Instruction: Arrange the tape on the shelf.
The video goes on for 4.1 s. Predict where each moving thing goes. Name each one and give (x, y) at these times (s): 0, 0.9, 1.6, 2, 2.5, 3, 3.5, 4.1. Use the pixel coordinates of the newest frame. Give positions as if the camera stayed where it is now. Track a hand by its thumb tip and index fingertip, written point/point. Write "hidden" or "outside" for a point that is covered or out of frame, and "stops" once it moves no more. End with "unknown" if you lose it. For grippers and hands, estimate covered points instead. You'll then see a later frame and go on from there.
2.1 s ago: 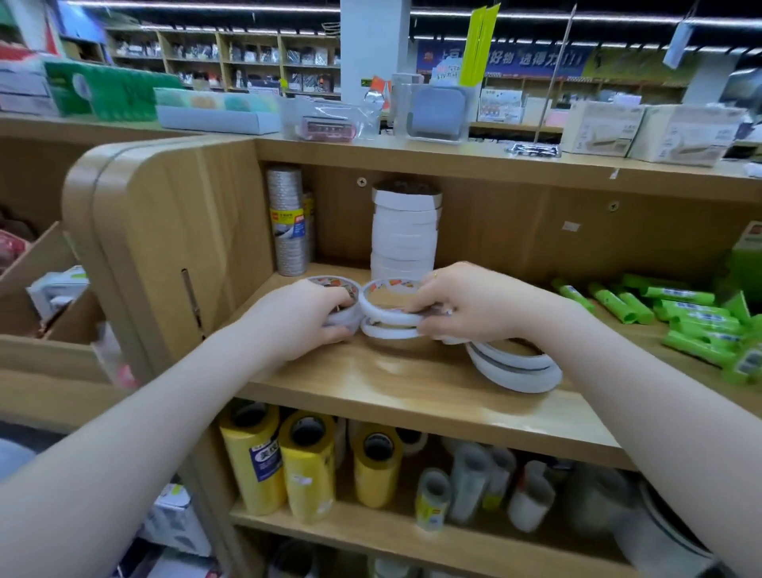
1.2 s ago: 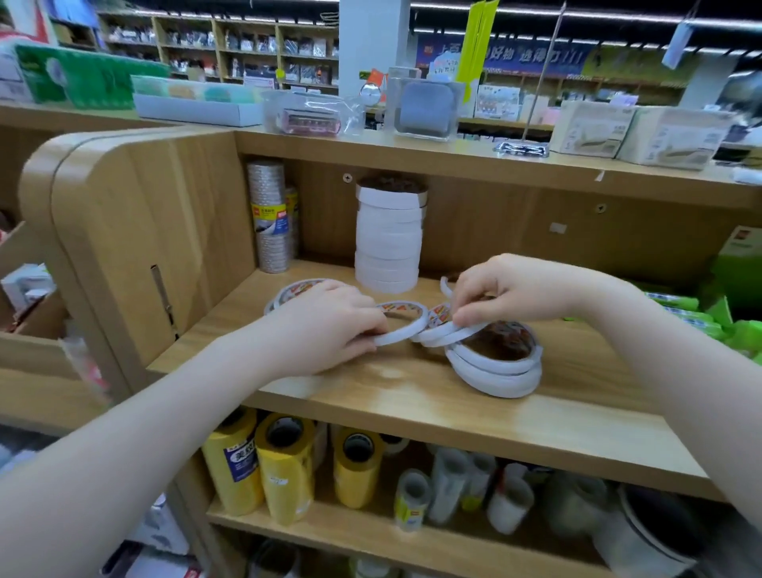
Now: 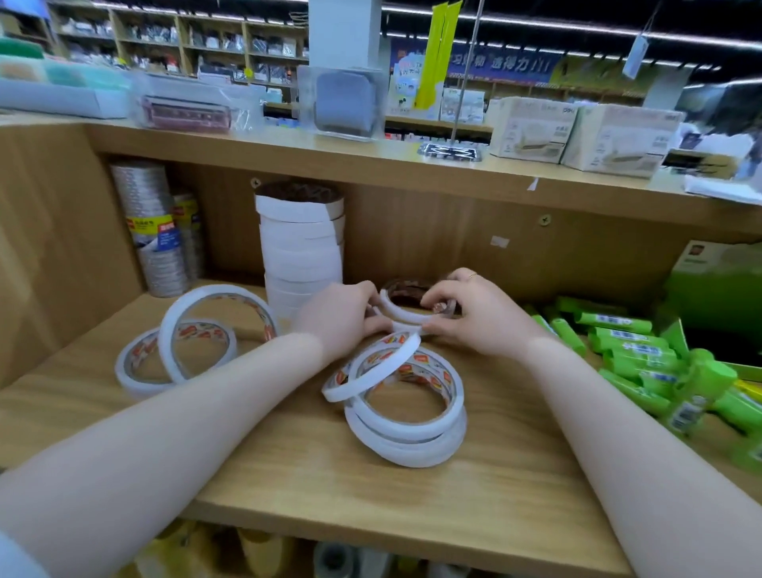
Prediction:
thin white tape roll: (371, 366) (371, 366) (421, 277) (406, 293) (407, 294) (403, 309) stops
thin white tape roll: (407, 391) (407, 391) (407, 391) (407, 391) (407, 391) (400, 383) (423, 264) (406, 286)
thin white tape roll: (406, 410) (406, 410) (406, 410) (406, 410) (406, 410) (406, 410) (404, 404) (381, 377)
left hand: (396, 316)/(378, 299) (402, 318)/(365, 321) (385, 311)/(369, 307) (402, 315)/(369, 304) (402, 315)/(368, 314) (370, 328)/(379, 320) (412, 467)/(391, 343) (388, 417)/(370, 344)
right hand: (419, 322)/(419, 303) (417, 315)/(421, 295) (436, 292)/(428, 290) (409, 314)/(421, 298) (404, 313)/(426, 272) (434, 419)/(426, 418) (436, 271)/(430, 269) (412, 289)/(399, 278)

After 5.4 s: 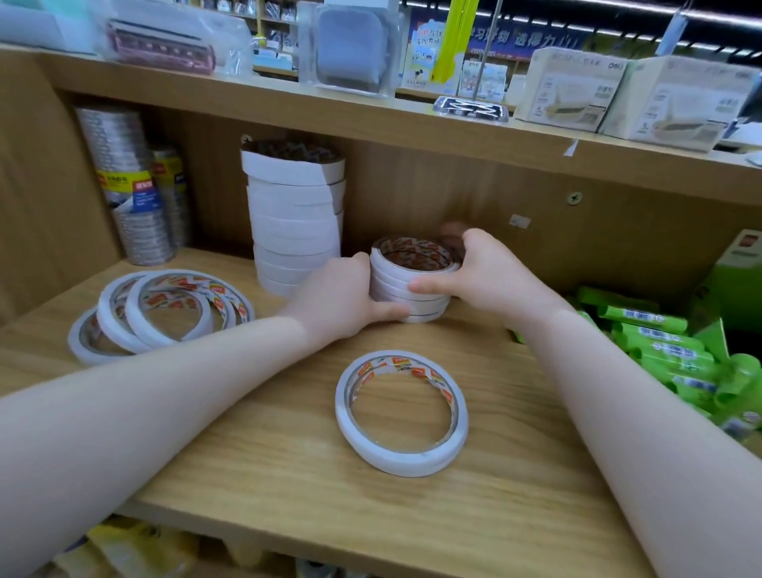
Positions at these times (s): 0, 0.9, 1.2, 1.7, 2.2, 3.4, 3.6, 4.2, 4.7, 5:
thin white tape roll: (401, 410) (401, 410) (395, 400) (413, 242) (416, 253) (413, 263) stops
thin white tape roll: (401, 422) (401, 422) (401, 422) (405, 416) (362, 409) (424, 251) (425, 251) (422, 248) (414, 244) (414, 244)
bunch of white tape rolls: (161, 316) (161, 316) (161, 316) (161, 316) (161, 316) (161, 316) (161, 316) (161, 316) (148, 331) (115, 328)
left hand: (413, 306)/(375, 277) (376, 328)/(364, 296) (342, 330)/(377, 325) (403, 468)/(417, 355) (366, 459)/(356, 386) (456, 266)/(405, 214) (444, 265)/(405, 239) (438, 271)/(401, 214) (145, 282)/(124, 272) (59, 311)/(79, 304)
right hand: (404, 282)/(440, 225) (427, 335)/(425, 324) (426, 447)/(428, 435) (431, 249)/(428, 246) (434, 269)/(432, 266) (407, 303)/(443, 275) (407, 303)/(447, 277) (418, 311)/(449, 278) (271, 334)/(272, 324) (120, 377)/(143, 332)

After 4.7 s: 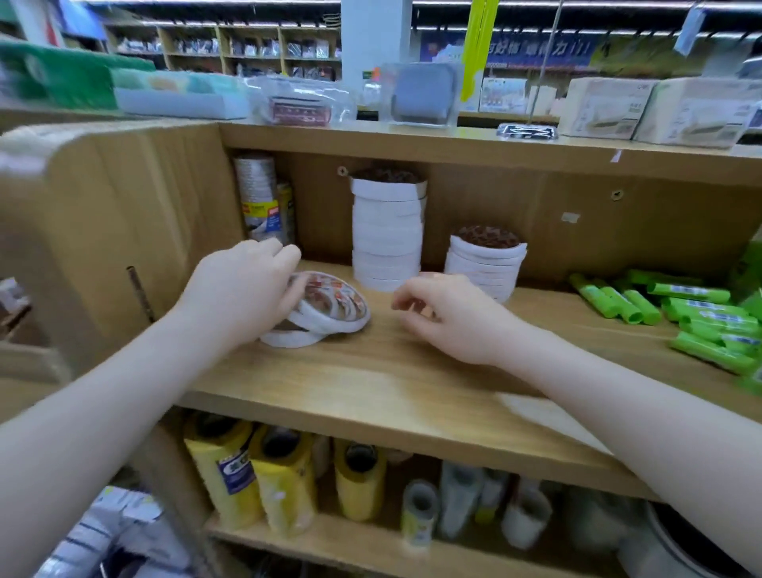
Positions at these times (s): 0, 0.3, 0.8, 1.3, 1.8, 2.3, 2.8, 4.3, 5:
bunch of white tape rolls: (317, 309) (277, 307) (434, 315) (492, 319) (491, 321) (494, 227) (497, 222) (493, 215) (490, 217)
left hand: (303, 277)/(286, 271) (244, 301)/(249, 298) (382, 334)/(384, 286) (482, 348)/(455, 306) (482, 356)/(456, 315) (482, 290)/(442, 259) (499, 253)/(452, 251) (509, 268)/(458, 249) (510, 261)/(459, 242)
right hand: (395, 310)/(390, 305) (292, 345)/(296, 315) (438, 351)/(450, 335) (497, 358)/(488, 281) (487, 365)/(448, 284) (477, 256)/(491, 193) (487, 244)/(529, 212) (499, 250)/(490, 228) (497, 250)/(490, 225)

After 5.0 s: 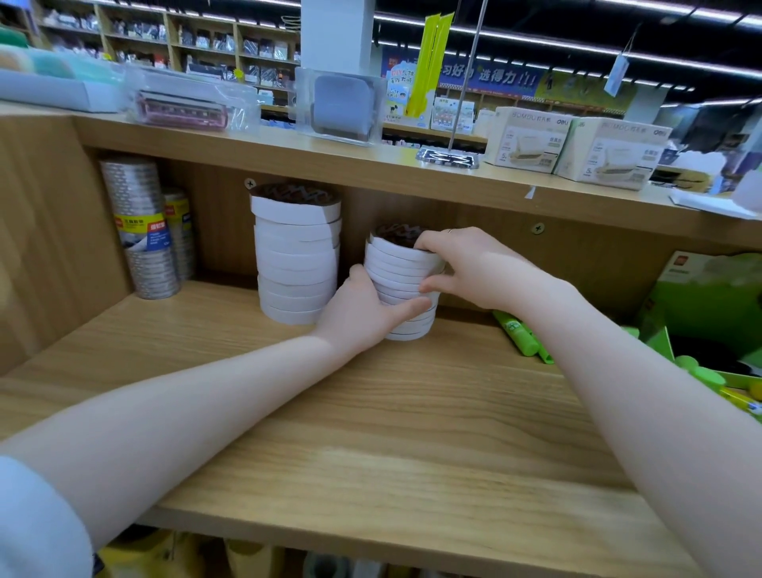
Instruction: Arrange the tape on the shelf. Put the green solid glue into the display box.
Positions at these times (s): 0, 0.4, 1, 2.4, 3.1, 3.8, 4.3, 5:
left hand: (428, 295)/(380, 269) (419, 319)/(373, 277) (422, 287)/(385, 257) (402, 315)/(375, 279) (411, 306)/(376, 263) (405, 341)/(359, 286) (473, 413)/(487, 365) (750, 537)/outside
right hand: (416, 283)/(409, 254) (420, 281)/(407, 248) (395, 261)/(392, 262) (414, 274)/(430, 221) (408, 293)/(420, 230) (412, 282)/(418, 226) (496, 400)/(494, 376) outside

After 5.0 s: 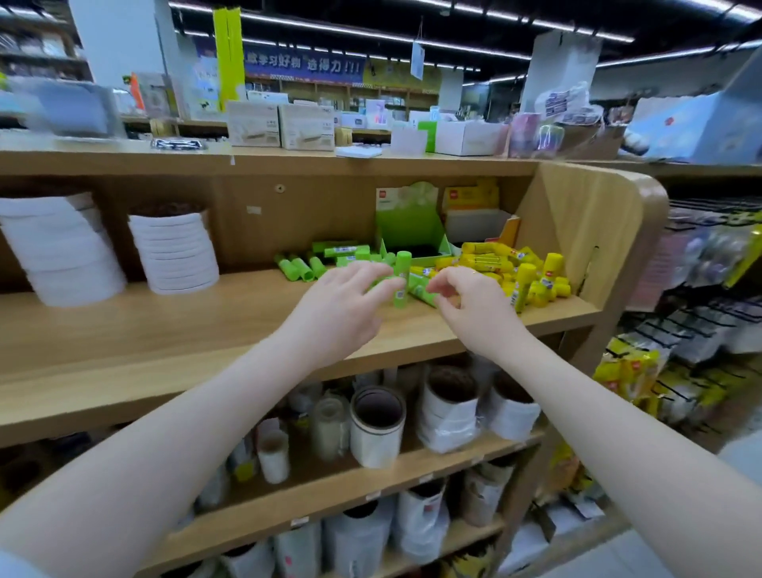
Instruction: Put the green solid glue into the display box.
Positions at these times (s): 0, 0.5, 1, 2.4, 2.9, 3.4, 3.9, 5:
green glue stick: (397, 274) (403, 276) (410, 219) (388, 222) (391, 222) (383, 224) stops
green glue stick: (401, 278) (351, 280) (366, 284) (358, 293) stops
left hand: (369, 322)/(388, 284) (378, 286)/(369, 237) (373, 288)/(370, 239) (369, 282)/(362, 229) stops
right hand: (437, 294)/(428, 287) (389, 272)/(393, 251) (408, 212)/(428, 202) (394, 221)/(393, 210) (387, 231)/(395, 245) (383, 235)/(385, 230) (388, 234)/(387, 219) (389, 223)/(383, 215)

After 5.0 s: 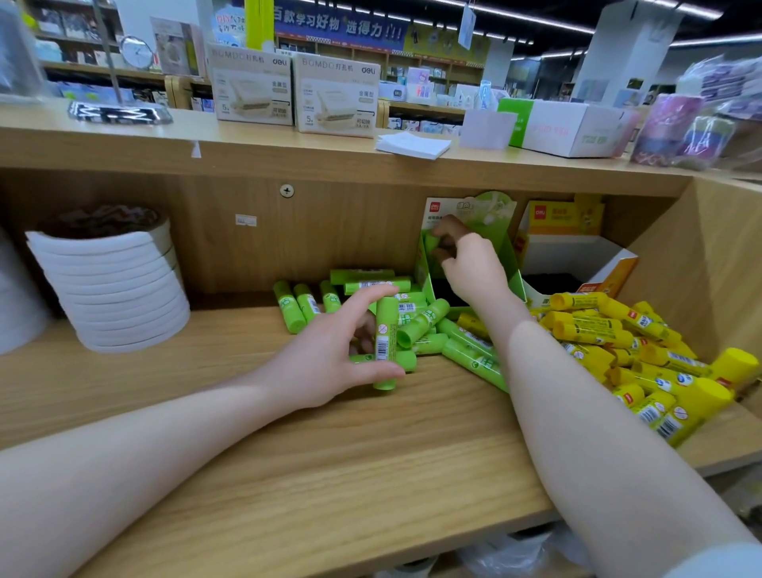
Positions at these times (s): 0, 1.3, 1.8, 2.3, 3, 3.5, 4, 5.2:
green glue stick: (386, 342) (385, 314) (398, 255) (414, 257) (461, 258) (456, 257) hidden (457, 260)
green glue stick: (423, 323) (463, 259) (444, 255) stops
green glue stick: (379, 362) (379, 362) (379, 362) (379, 362) (374, 372) (360, 362) (422, 248) (468, 258)
left hand: (410, 369)/(406, 279) (403, 343)/(398, 298) (407, 266)/(409, 227) (418, 270)/(420, 235) (407, 376)/(391, 352) (369, 371)/(353, 349) (424, 256)/(409, 253) (429, 352)/(435, 333)
right hand: (442, 250)/(434, 235) (469, 238)/(481, 222) (463, 251)/(454, 235) (444, 219)/(441, 231) (472, 249)/(483, 239) (479, 260)/(475, 250) (432, 218)/(435, 219) (489, 259)/(486, 258)

